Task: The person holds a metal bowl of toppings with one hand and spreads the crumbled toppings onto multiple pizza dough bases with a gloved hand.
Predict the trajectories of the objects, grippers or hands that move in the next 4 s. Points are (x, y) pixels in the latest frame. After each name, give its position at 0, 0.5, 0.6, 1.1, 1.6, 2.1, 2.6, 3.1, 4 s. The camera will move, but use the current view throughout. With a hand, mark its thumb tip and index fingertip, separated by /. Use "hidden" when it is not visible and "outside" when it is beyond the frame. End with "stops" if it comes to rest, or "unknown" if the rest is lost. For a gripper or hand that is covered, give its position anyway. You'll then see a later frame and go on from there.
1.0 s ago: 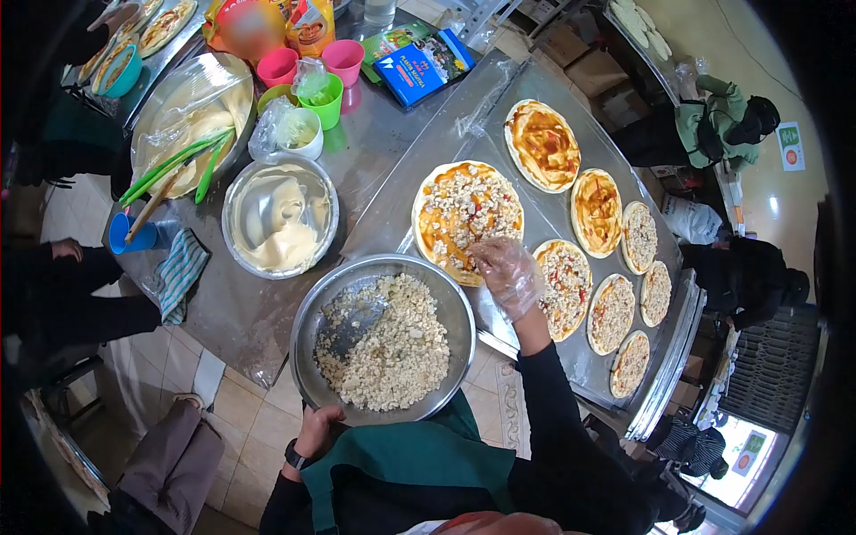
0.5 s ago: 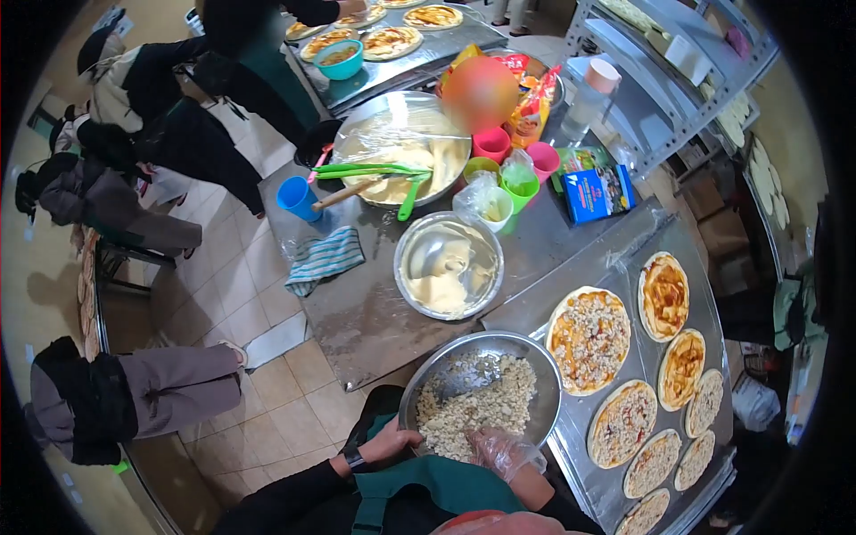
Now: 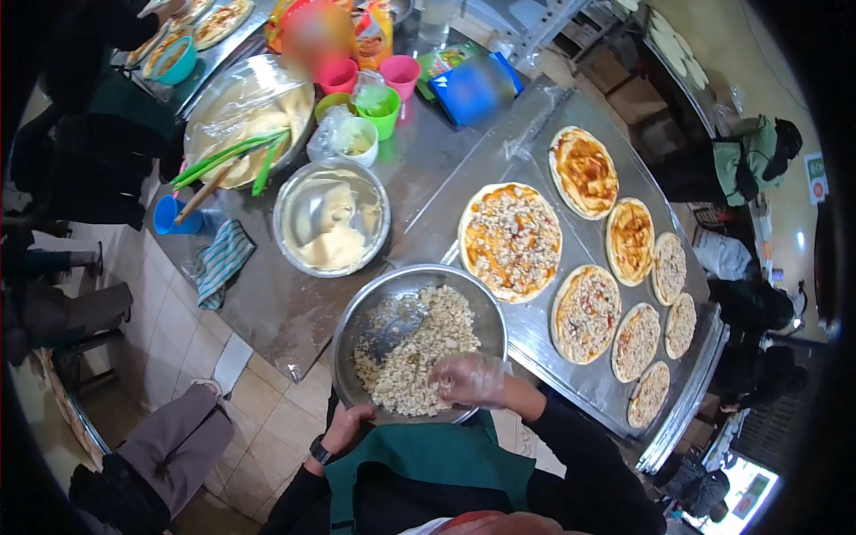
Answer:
handful of crumbled toppings: (443, 381) (512, 281) (514, 282) (491, 245) (530, 234) (544, 200) (547, 258) (516, 254) (486, 255)
right hand: (442, 391)/(437, 382) (516, 287)/(510, 277) (520, 287)/(511, 275) (493, 247)/(490, 238) (534, 237)/(532, 229) (543, 200)/(542, 194) (551, 260)/(546, 250) (528, 261)/(520, 248) (489, 259)/(487, 251)

